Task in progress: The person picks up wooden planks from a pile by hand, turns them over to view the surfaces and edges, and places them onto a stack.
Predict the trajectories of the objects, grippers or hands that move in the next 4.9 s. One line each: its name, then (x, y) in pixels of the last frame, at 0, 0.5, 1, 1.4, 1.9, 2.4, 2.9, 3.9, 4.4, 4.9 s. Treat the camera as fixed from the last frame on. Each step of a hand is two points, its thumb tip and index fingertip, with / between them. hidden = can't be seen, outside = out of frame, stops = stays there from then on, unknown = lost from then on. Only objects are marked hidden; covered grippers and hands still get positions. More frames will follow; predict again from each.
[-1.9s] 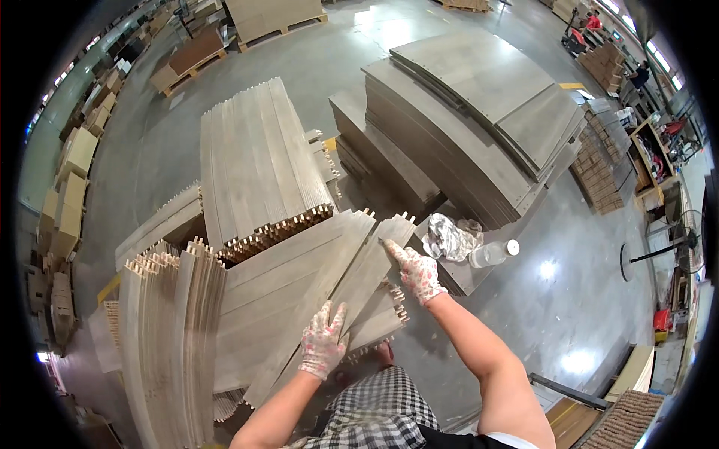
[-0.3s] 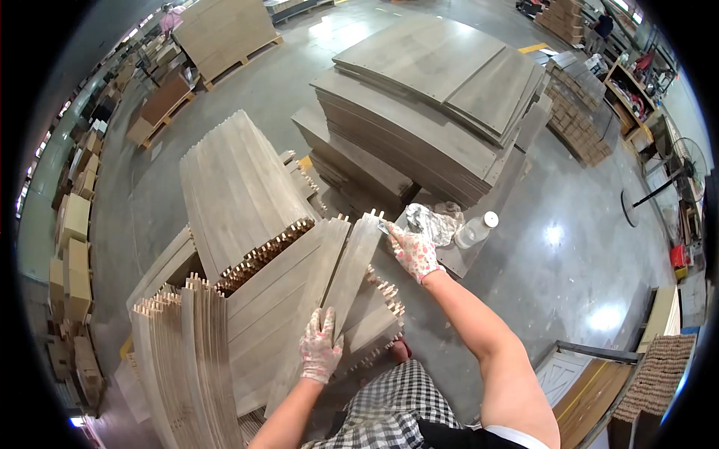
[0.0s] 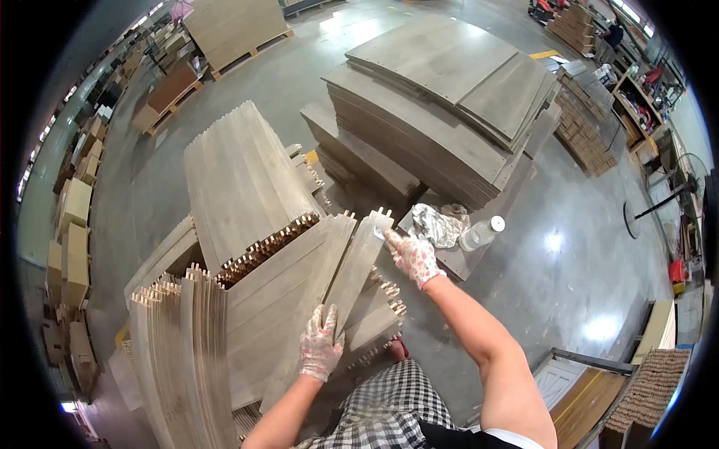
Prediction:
small metal scraper blade: (380, 233) (371, 244) (381, 225) (377, 235) (373, 245) (388, 219) (387, 203) (349, 308) (350, 322) (342, 328)
grey wooden plank with dowels: (346, 290) (344, 296) (345, 296) (345, 295) (345, 298) (343, 303) (345, 292) (334, 326) (327, 337) (276, 353)
left hand: (340, 336)/(331, 306) (342, 337)/(334, 306) (344, 337)/(335, 306) (341, 341)/(335, 307) (342, 340)/(335, 307) (345, 338)/(337, 307) (340, 340)/(333, 308) (345, 347)/(310, 322) (323, 378)/(298, 358) (258, 382)/(257, 379)
right hand: (393, 248)/(384, 231) (385, 251)/(377, 240) (397, 246)/(380, 226) (395, 247)/(378, 231) (387, 259)/(373, 238) (395, 241)/(383, 229) (395, 217)/(390, 203) (373, 311)/(350, 296) (364, 334)/(352, 327) (352, 332)/(347, 323)

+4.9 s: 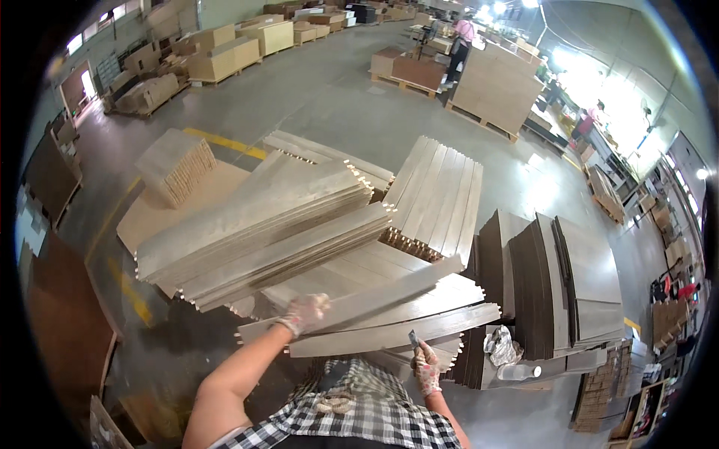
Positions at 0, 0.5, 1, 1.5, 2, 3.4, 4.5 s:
small metal scraper blade: (413, 339) (402, 350) (397, 360) (409, 355) (455, 399) (437, 414) (412, 448)
grey wooden plank with dowels: (357, 305) (285, 250) (280, 255) (341, 240) stops
grey wooden plank with dowels: (391, 315) (391, 315) (391, 315) (393, 310) (410, 283) (402, 325) hidden
grey wooden plank with dowels: (395, 335) (395, 335) (395, 335) (395, 335) (423, 317) (416, 332) hidden
left hand: (327, 306)/(324, 302) (257, 258)/(259, 252) (266, 274)/(262, 250) (338, 321)/(346, 304) (353, 313)/(367, 289) (370, 347)/(381, 322) (451, 308)/(453, 300)
right hand: (418, 347)/(418, 340) (406, 357)/(404, 350) (401, 366)/(401, 359) (409, 361)/(410, 353) (447, 404)/(451, 398) (428, 420)/(431, 414) outside/(411, 448)

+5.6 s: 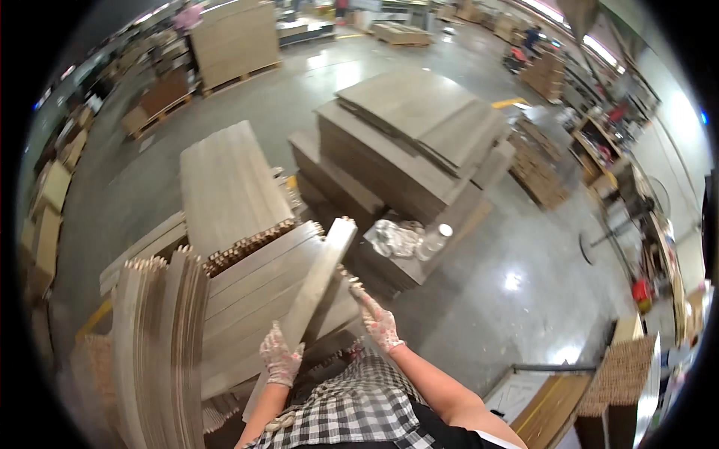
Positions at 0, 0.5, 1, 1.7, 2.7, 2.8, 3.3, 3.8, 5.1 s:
small metal scraper blade: (351, 282) (361, 218) (343, 224) (316, 287) (268, 414) (258, 418) (267, 392) (364, 210) (352, 214)
grey wooden plank with dowels: (306, 309) (309, 314) (304, 320) (292, 340) (290, 348) (290, 348) (287, 345) (310, 321) (309, 314)
grey wooden plank with dowels: (304, 305) (307, 312) (302, 317) (290, 338) (287, 347) (287, 347) (285, 343) (313, 323) (311, 316)
left hand: (302, 347)/(273, 321) (307, 358)/(283, 332) (306, 356)/(284, 330) (286, 406)/(248, 391) (270, 431)/(242, 425) (267, 436)/(243, 432) (252, 421)/(232, 414) (295, 381)/(271, 361) (297, 378)/(281, 352)
right hand: (365, 311)/(359, 296) (361, 245)/(356, 225) (361, 238)/(347, 221) (333, 312)/(319, 294) (285, 413)/(273, 395) (284, 421)/(258, 415) (299, 397)/(272, 387) (373, 221)/(367, 213) (360, 234)/(353, 221)

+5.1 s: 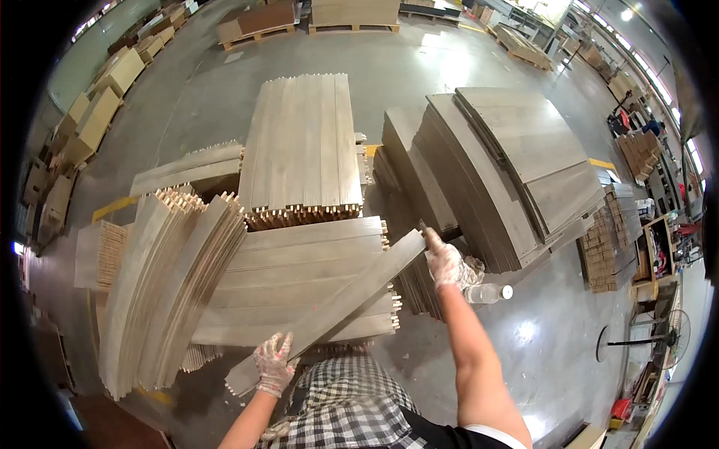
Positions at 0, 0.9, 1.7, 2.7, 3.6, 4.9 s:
small metal scraper blade: (424, 227) (353, 288) (373, 272) (251, 373) (363, 280) (448, 218)
grey wooden plank with dowels: (335, 311) (326, 315) (314, 325) (313, 329) (321, 320) (329, 307)
grey wooden plank with dowels: (336, 314) (328, 317) (316, 328) (314, 334) (332, 315) (326, 307)
left hand: (294, 364)/(290, 336) (300, 358)/(274, 330) (291, 364)/(262, 337) (223, 399)/(221, 390) (290, 364)/(274, 343) (302, 347)/(290, 321)
right hand: (423, 251)/(422, 235) (357, 316)/(347, 292) (384, 303)/(369, 277) (270, 387)/(253, 370) (367, 308)/(357, 286) (442, 232)/(444, 226)

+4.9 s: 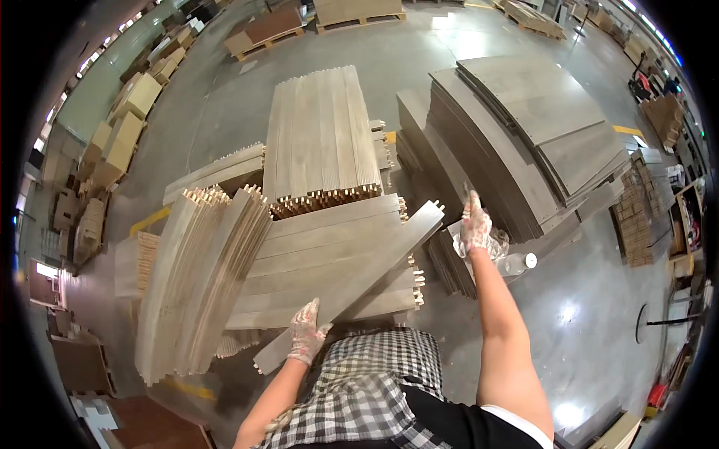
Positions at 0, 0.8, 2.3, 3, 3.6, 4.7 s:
small metal scraper blade: (467, 189) (372, 263) hidden (445, 288) (346, 288) (333, 307)
grey wooden plank with dowels: (354, 284) (353, 285) (316, 264) (212, 277) stops
grey wooden plank with dowels: (357, 288) (365, 286) (384, 272) (384, 272) (364, 289) (357, 296)
left hand: (328, 325)/(316, 298) (333, 323)/(320, 297) (297, 330)/(290, 305) (218, 306)/(200, 285) (317, 348)/(301, 314) (301, 349)/(280, 327)
right hand: (461, 204)/(464, 198) (388, 284)/(379, 253) (468, 260)/(471, 251) (447, 294)/(450, 285) (369, 302)/(357, 280) (357, 319)/(342, 300)

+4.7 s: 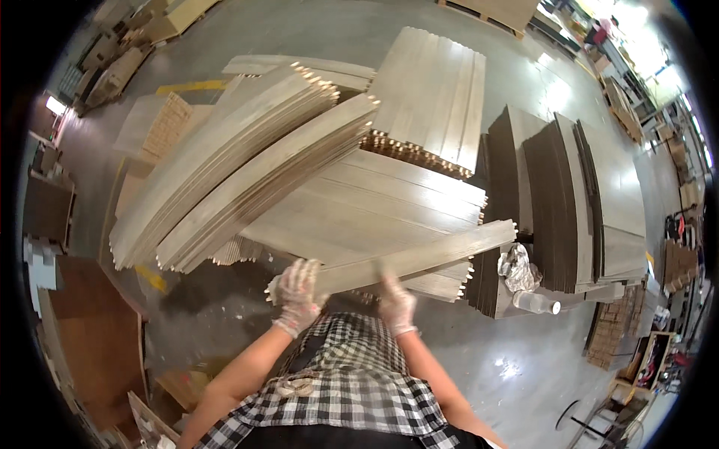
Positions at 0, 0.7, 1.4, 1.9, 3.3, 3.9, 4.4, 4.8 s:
small metal scraper blade: (380, 266) (295, 293) (391, 256) (523, 209) (493, 228) (485, 235) (523, 228) (397, 258)
grey wooden plank with dowels: (395, 264) (382, 269) (395, 261) (406, 256) stops
left hand: (324, 294)/(314, 263) (251, 290)/(253, 280) (335, 294)/(329, 263) (331, 290)/(334, 260) (337, 290)/(352, 262) (336, 292)/(347, 261) (335, 289)/(346, 260) (340, 289)/(352, 259)
right hand: (395, 287)/(397, 263) (311, 308)/(301, 285) (393, 282)/(399, 255) (522, 225)/(530, 214) (496, 257)/(499, 236) (497, 252)/(505, 232) (514, 244)/(519, 229) (416, 278)/(421, 255)

